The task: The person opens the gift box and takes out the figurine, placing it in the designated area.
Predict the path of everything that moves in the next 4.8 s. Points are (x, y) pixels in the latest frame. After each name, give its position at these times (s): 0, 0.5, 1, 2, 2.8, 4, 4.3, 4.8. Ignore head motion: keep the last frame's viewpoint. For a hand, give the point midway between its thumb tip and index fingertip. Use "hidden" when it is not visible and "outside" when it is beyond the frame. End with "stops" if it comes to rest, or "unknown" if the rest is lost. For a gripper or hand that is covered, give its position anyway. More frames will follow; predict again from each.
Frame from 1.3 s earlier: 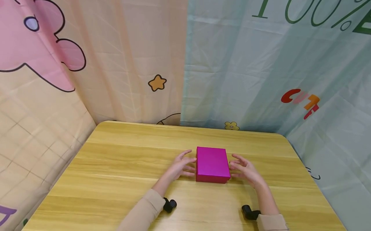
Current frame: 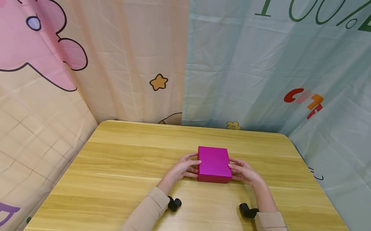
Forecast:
magenta gift box lid: (214, 162) (215, 160) (215, 155) (196, 150) (183, 150) (172, 155) (167, 158) (162, 161)
left hand: (199, 159) (199, 156) (198, 152) (178, 150) (165, 145) (156, 151) (152, 154) (147, 156)
right hand: (228, 163) (229, 160) (230, 156) (212, 149) (200, 147) (186, 152) (181, 156) (175, 159)

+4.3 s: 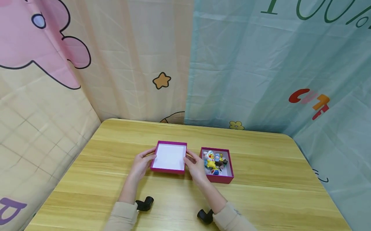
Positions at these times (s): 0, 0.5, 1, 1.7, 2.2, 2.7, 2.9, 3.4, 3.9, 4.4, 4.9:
magenta gift box lid: (170, 157) (164, 160) stops
left hand: (154, 152) (150, 155) (147, 157) (147, 157) (147, 151) (170, 151) (178, 152) (194, 156) (200, 158) stops
right hand: (184, 155) (178, 158) (175, 161) (175, 160) (182, 154) (206, 148) (211, 149) (216, 153) (217, 157) stops

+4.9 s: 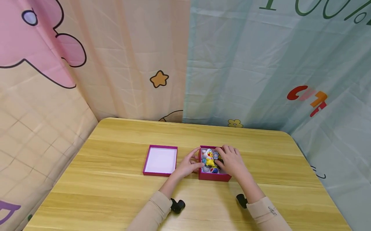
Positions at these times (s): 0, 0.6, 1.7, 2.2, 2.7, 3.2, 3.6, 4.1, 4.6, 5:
small pale blue figurine: (216, 155) (216, 155) (229, 149) (234, 151) (237, 154) stops
right hand: (214, 156) (215, 157) (227, 150) (234, 151) (236, 153) (236, 156) (237, 156) (237, 156) (237, 156) (237, 151)

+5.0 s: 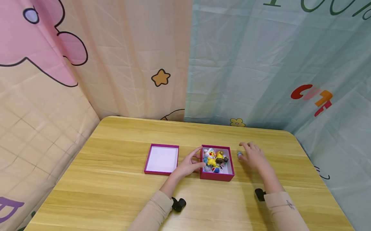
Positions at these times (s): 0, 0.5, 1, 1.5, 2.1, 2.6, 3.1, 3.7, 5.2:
right hand: (239, 151) (232, 147) (221, 152) (213, 156) (211, 158) (210, 158) (209, 157) (209, 157) (212, 155)

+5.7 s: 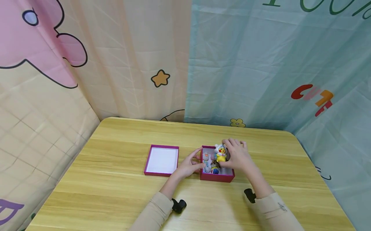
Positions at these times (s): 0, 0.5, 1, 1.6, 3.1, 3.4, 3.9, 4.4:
yellow figurine with white hood: (220, 153) (232, 151) (241, 150) (252, 153) stops
right hand: (219, 154) (230, 151) (241, 150) (253, 152) stops

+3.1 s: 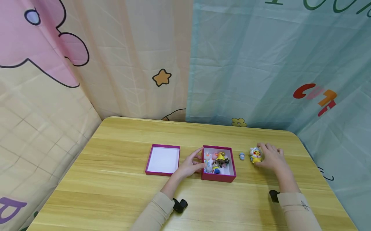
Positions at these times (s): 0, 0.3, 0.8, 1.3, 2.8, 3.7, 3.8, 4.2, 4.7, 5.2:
right hand: (256, 155) (256, 155) (256, 155) (256, 154) (221, 157) stops

